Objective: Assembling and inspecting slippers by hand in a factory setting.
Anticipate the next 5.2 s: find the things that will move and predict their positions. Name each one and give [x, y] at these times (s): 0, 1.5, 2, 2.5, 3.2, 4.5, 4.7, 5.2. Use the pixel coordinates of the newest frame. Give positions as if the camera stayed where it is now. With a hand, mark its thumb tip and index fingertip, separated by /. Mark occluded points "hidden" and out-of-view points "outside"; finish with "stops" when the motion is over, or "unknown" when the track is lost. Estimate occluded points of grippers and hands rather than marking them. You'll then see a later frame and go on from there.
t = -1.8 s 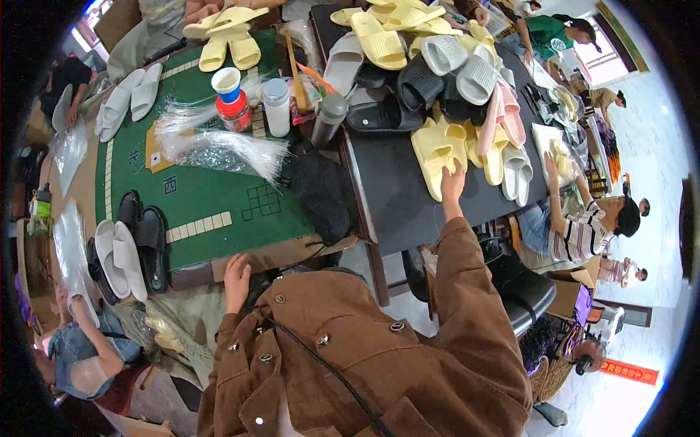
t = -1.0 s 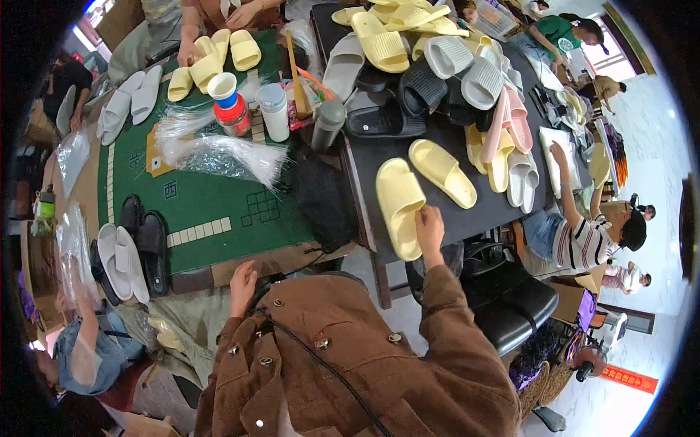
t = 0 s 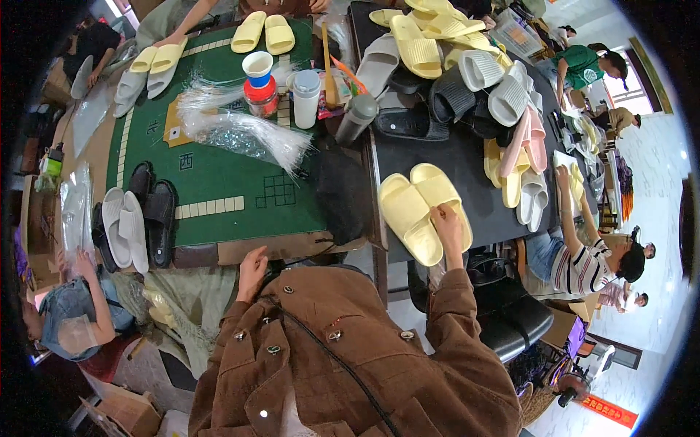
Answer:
yellow slipper: [410, 219] [218, 220] [220, 213] [233, 203] [242, 223] [238, 226] [242, 226] [244, 223]
yellow slipper: [441, 203] [264, 202] [264, 200] [268, 201] [278, 220] stops
left hand: [265, 258]/[264, 246] [238, 257]/[218, 243] [257, 214]/[242, 195] [264, 213]/[257, 201] [275, 237]/[268, 223] [248, 255]/[250, 250] [252, 258]/[253, 251] [264, 257]/[247, 244]
right hand: [435, 211]/[439, 212] [301, 220]/[304, 220] [342, 211]/[336, 214] [349, 214]/[342, 217] [316, 226]/[314, 211] [322, 217]/[322, 212] [304, 232]/[304, 228] [283, 240]/[279, 223]

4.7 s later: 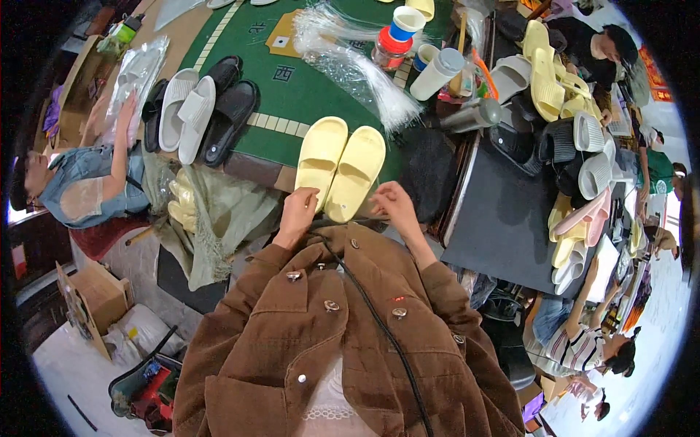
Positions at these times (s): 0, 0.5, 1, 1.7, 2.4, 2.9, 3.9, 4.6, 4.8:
left hand: [313, 196]/[315, 190] [323, 201]/[311, 181] [344, 178]/[334, 170] [343, 170]/[331, 166] [342, 174]/[332, 173] [343, 172]/[333, 175] [342, 180]/[334, 178] [343, 187]/[337, 185] [343, 190]/[337, 186]
right hand: [379, 194]/[380, 190] [350, 192]/[351, 174] [347, 190]/[347, 169] [351, 196]/[350, 176] [341, 193]/[342, 168] [383, 159]/[377, 152] [375, 135]/[377, 124] [377, 142]/[378, 143] [382, 138]/[384, 140]

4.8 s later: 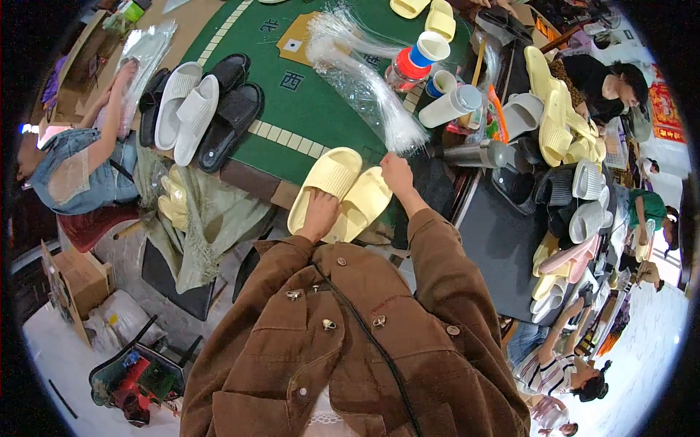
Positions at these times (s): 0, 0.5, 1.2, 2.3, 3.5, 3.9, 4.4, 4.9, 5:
yellow slipper: [324, 188] [333, 184] [334, 203] [335, 208] [333, 201] [336, 196] [342, 179] [304, 170] [293, 162]
yellow slipper: [362, 204] [358, 211] [366, 221] [370, 228] [367, 221] [369, 218] [372, 217] [332, 207] [319, 199]
thin clear plastic tie: [392, 152] [361, 177] [365, 211] [366, 214] [374, 201] [376, 198] [360, 204] [412, 185] [414, 184]
left hand: [339, 208]/[334, 204] [330, 190]/[332, 178] [353, 206]/[353, 202] [359, 220]/[362, 215] [330, 218]/[327, 219] [338, 229]/[334, 215] [351, 202]/[346, 182] [307, 197]/[301, 186] [293, 187]/[287, 179]
right hand: [385, 161]/[386, 161] [369, 179]/[370, 178] [387, 209]/[381, 206] [372, 219]/[375, 214] [392, 196]/[392, 196] [392, 193]/[391, 193] [366, 201]/[368, 199] [466, 196]/[464, 195] [475, 201]/[472, 201]

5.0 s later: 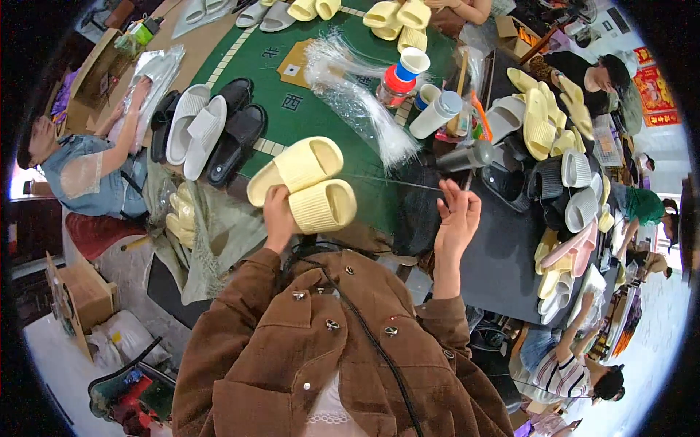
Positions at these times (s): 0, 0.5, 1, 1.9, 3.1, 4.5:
yellow slipper: [295, 169] [194, 142] [204, 126] [208, 132] stops
yellow slipper: [320, 206] [234, 139] [243, 145] [250, 146] stops
black slipper: [505, 187] [505, 187] [505, 187] [500, 188] [489, 251] [375, 224]
black slipper: hidden hidden hidden hidden [501, 228] [366, 184]
thin clear plastic tie: [407, 184] [422, 221] hidden hidden hidden hidden
left hand: [296, 197]/[290, 189] [220, 150]/[209, 141] [222, 140]/[216, 132] [292, 218]/[295, 210] [315, 214]/[320, 210] [307, 209]/[302, 196]
right hand: [465, 194]/[462, 195] [483, 217]/[480, 218] [486, 242]/[481, 240] [507, 196]/[501, 204] [487, 267]/[482, 267] [387, 204]/[386, 200]

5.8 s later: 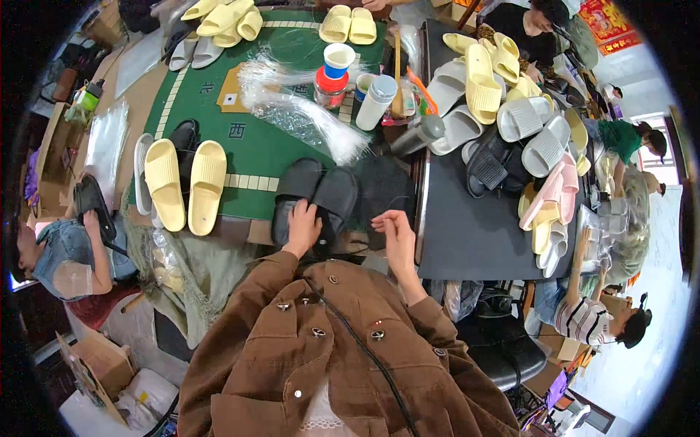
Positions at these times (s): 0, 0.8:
right hand: [387, 219]/[382, 217] [361, 206]/[356, 205]

